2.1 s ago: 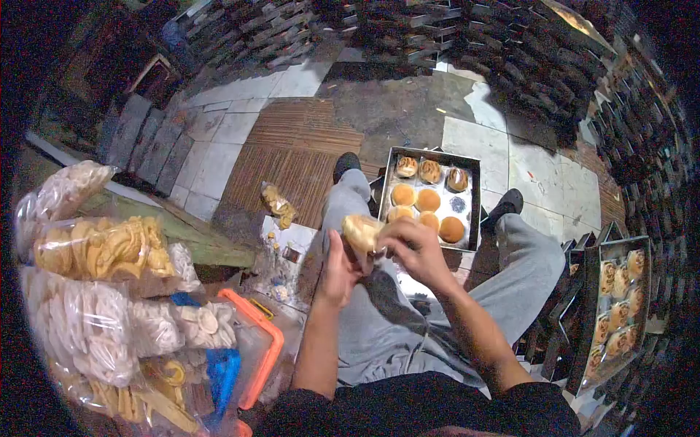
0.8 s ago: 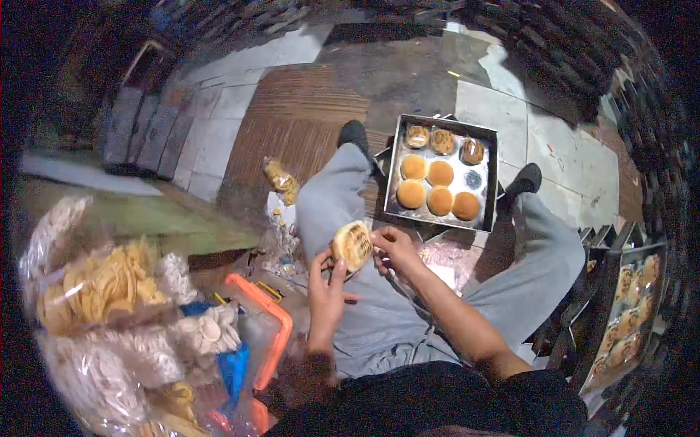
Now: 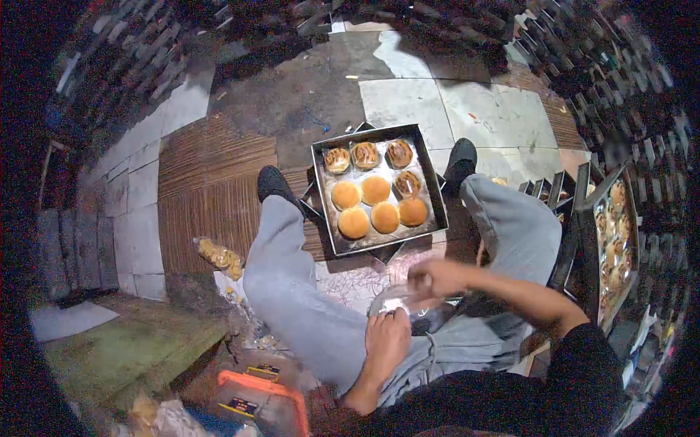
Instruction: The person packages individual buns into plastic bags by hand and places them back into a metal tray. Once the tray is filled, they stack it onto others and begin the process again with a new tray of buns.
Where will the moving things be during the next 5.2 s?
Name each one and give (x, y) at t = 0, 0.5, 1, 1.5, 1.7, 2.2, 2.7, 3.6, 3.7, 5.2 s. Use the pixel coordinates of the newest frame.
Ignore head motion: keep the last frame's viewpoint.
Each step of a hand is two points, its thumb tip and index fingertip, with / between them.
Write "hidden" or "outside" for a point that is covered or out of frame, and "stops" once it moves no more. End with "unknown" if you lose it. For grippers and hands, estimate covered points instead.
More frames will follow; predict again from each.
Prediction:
round golden bun: (412, 211) (412, 211) (412, 211) (409, 212) (429, 213) (409, 266) (350, 242) (331, 261) (345, 265) (319, 308)
clear printed plastic bag: (394, 304) (414, 310) (313, 236) (286, 226) (289, 223) (313, 231) (350, 226) (326, 243) (336, 242) (321, 298)
left hand: (408, 326)/(401, 319) (413, 315)/(416, 300) (316, 234)/(310, 222) (274, 215)/(275, 205) (281, 218)/(284, 206) (291, 243)/(302, 227) (321, 259)/(344, 232) (310, 320)/(327, 265) (325, 332)/(334, 275) (293, 343)/(275, 332)
right hand: (419, 290)/(413, 283) (441, 340)/(431, 316) (369, 301)/(355, 275) (415, 205)/(417, 215) (441, 206)/(436, 202) (433, 296)/(404, 258) (373, 296)/(353, 268) (412, 348)/(412, 333) (414, 324)/(420, 313) (338, 321)/(331, 313)

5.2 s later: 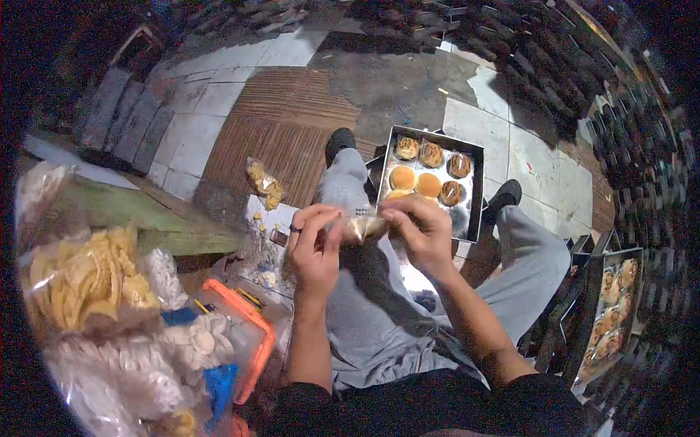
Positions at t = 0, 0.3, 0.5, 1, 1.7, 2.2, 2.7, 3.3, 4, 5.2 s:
round golden bun: (362, 228) (379, 239) (394, 239) (348, 250) (457, 212) stops
round golden bun: (396, 198) (396, 198) (396, 198) (396, 198) (396, 198) (396, 198) (396, 198) (397, 203) (392, 214) (410, 191)
clear printed plastic bag: (362, 228) (379, 239) (394, 239) (348, 250) (457, 212) stops
clear printed plastic bag: hidden hidden hidden hidden hidden (410, 284) (407, 263) (336, 170) (360, 172) (409, 195)
left hand: (342, 223)/(335, 206) (349, 221)/(342, 219) (370, 208)/(357, 206) (351, 264)/(339, 255) (309, 298)/(304, 288) (434, 271)/(433, 256) (443, 275)/(468, 253) (341, 130)/(350, 127) (365, 137)/(375, 132) (382, 181)/(408, 172)
right hand: (393, 217)/(390, 209) (424, 215)/(418, 216) (424, 192)/(422, 191) (378, 238)/(375, 247) (460, 237)/(465, 237) (440, 305)/(436, 295) (445, 291)/(458, 247) (401, 195)/(404, 197) (396, 202)/(402, 203) (404, 243)/(405, 238)

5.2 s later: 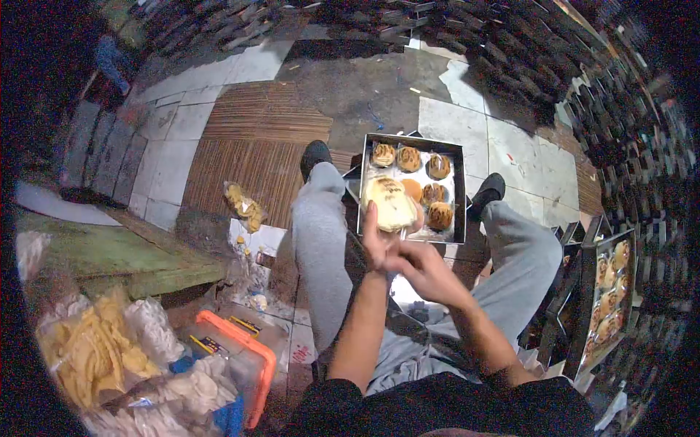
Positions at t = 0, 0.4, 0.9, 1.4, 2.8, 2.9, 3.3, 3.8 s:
round golden bun: (390, 204) (355, 251) (355, 258) (329, 250) (378, 216) stops
clear printed plastic bag: (390, 206) (352, 247) (355, 255) (329, 248) (378, 216) stops
clear printed plastic bag: hidden hidden hidden hidden (424, 288) (429, 293) (446, 264) (317, 177)
left hand: (360, 204)/(387, 190) (340, 271)/(363, 260) (320, 270)/(318, 272) (305, 275)/(300, 284) (424, 291)/(414, 278) (427, 294)/(418, 284) (440, 280)/(464, 252) (296, 173)/(304, 168)
right hand: (389, 268)/(390, 262) (396, 279)/(394, 268) (393, 248)/(394, 246) (367, 243)/(366, 251) (427, 321)/(421, 303) (444, 300)/(439, 287) (440, 293)/(446, 251) (371, 210)/(370, 198)

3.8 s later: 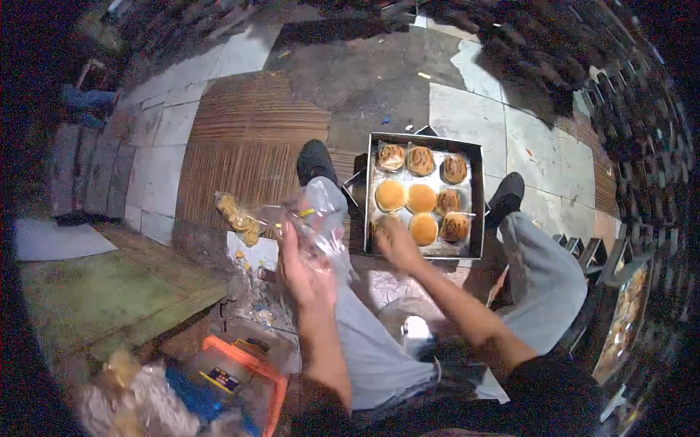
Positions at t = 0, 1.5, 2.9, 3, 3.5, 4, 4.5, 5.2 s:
round golden bun: (390, 196) (397, 223) (394, 293) (378, 278) (370, 292) (379, 271) (386, 197) (386, 197)
clear printed plastic bag: (312, 227) (397, 221) (394, 290) (379, 275) (370, 289) (379, 270) (386, 197) (386, 197)
left hand: (283, 227)/(295, 213) (378, 275)/(390, 251) (356, 359)/(343, 356) (340, 348)/(325, 348) (320, 347)/(314, 349) (393, 336)/(383, 319) (428, 276)/(422, 265) (446, 341)/(436, 324)
right hand: (380, 236)/(378, 221) (411, 321)/(394, 299) (414, 320)/(412, 313) (413, 291)/(409, 293) (392, 291)/(394, 289) (424, 281)/(393, 283) (406, 203)/(408, 204) (438, 363)/(439, 351)

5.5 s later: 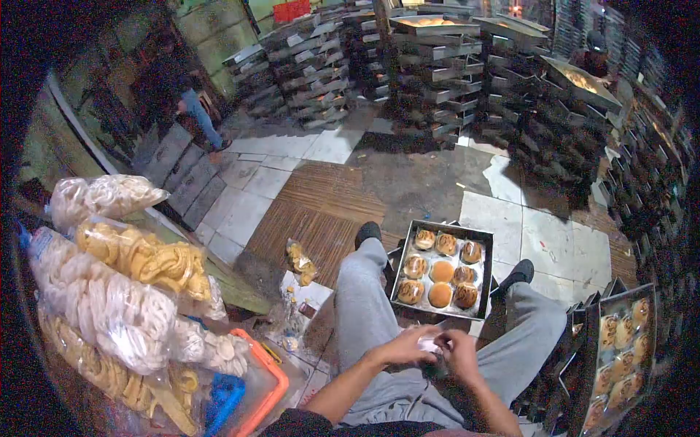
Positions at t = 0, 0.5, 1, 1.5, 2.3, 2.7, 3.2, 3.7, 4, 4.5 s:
round golden bun: (440, 295) (440, 295) (440, 295) (437, 302) (383, 273) (412, 255) (402, 258) (380, 304) (373, 307) (394, 316)
clear printed plastic bag: (430, 344) (445, 322) (351, 253) (360, 258) (380, 256) (418, 260) (403, 263) (381, 304) (376, 308) (396, 317)
left hand: (434, 352)/(437, 334) (438, 330)/(452, 315) (346, 227)/(359, 226) (360, 220)/(380, 220) (358, 238)/(389, 236) (393, 257)/(407, 252) (379, 261)/(402, 251) (358, 308)/(377, 310) (352, 294)/(351, 287) (367, 277)/(359, 280)
right hand: (439, 343)/(442, 340) (427, 347)/(433, 315) (412, 284)/(414, 276) (443, 289)/(447, 297) (392, 295)/(382, 274) (402, 283)/(399, 257) (406, 299)/(407, 302) (397, 313)/(396, 306) (384, 297)/(386, 292) (397, 275)/(400, 276)

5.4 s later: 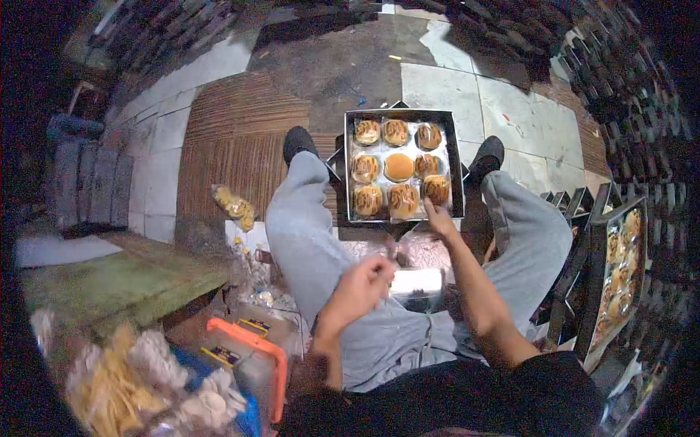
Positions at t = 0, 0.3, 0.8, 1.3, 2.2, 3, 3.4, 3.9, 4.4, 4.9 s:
round golden bun: (398, 167) (398, 167) (398, 167) (398, 167) (399, 174) (364, 217) (373, 196) (350, 280) (358, 288) (323, 272)
clear printed plastic bag: hidden hidden (437, 296) (421, 234) (310, 168) (355, 211) (370, 201) (351, 285) (356, 294) (322, 275)
left hand: (393, 274)/(391, 269) (404, 274)/(397, 266) (429, 289)/(421, 275) (441, 280)/(453, 242) (289, 169)/(306, 156) (323, 214)/(344, 194) (339, 203)/(364, 183) (325, 295)/(317, 288) (319, 292)/(313, 295) (307, 302)/(307, 308)
right hand: (422, 203)/(425, 210) (416, 283)/(419, 276) (446, 289)/(447, 279) (409, 275)/(416, 222) (401, 173)/(406, 169) (381, 264)/(363, 240) (378, 282)/(378, 274) (385, 276)/(381, 271) (402, 267)/(399, 264) (351, 257)/(350, 264)

